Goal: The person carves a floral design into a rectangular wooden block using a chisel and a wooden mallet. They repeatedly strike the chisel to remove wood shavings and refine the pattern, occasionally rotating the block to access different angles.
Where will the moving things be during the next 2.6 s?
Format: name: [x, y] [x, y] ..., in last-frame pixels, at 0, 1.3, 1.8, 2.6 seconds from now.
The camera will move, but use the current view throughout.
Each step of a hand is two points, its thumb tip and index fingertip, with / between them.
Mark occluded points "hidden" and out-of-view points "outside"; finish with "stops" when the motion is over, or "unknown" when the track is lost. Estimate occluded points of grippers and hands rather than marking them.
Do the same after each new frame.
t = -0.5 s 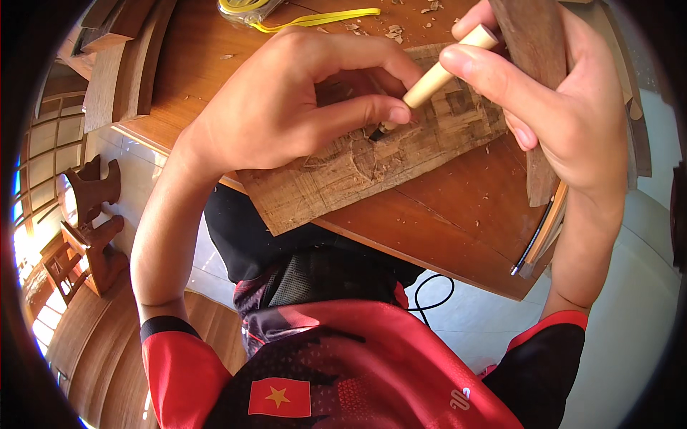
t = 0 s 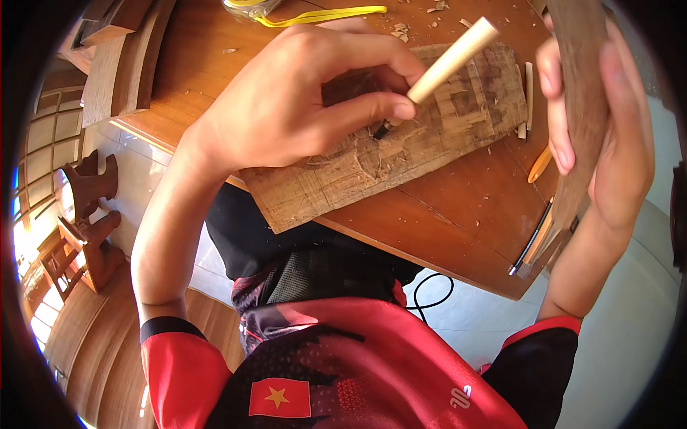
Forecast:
chisel with pale wooden handle: [434, 78] [413, 71] [400, 60] [423, 71]
long dark wooden mallet stick: [583, 107] [543, 114] [517, 104] [553, 107]
left hand: [395, 101]/[408, 83] [400, 90]/[400, 66] [395, 75]/[396, 62] [386, 101]/[398, 82]
right hand: [589, 48]/[532, 22] [555, 50]/[499, 40] [537, 80]/[487, 71] [587, 81]/[522, 54]

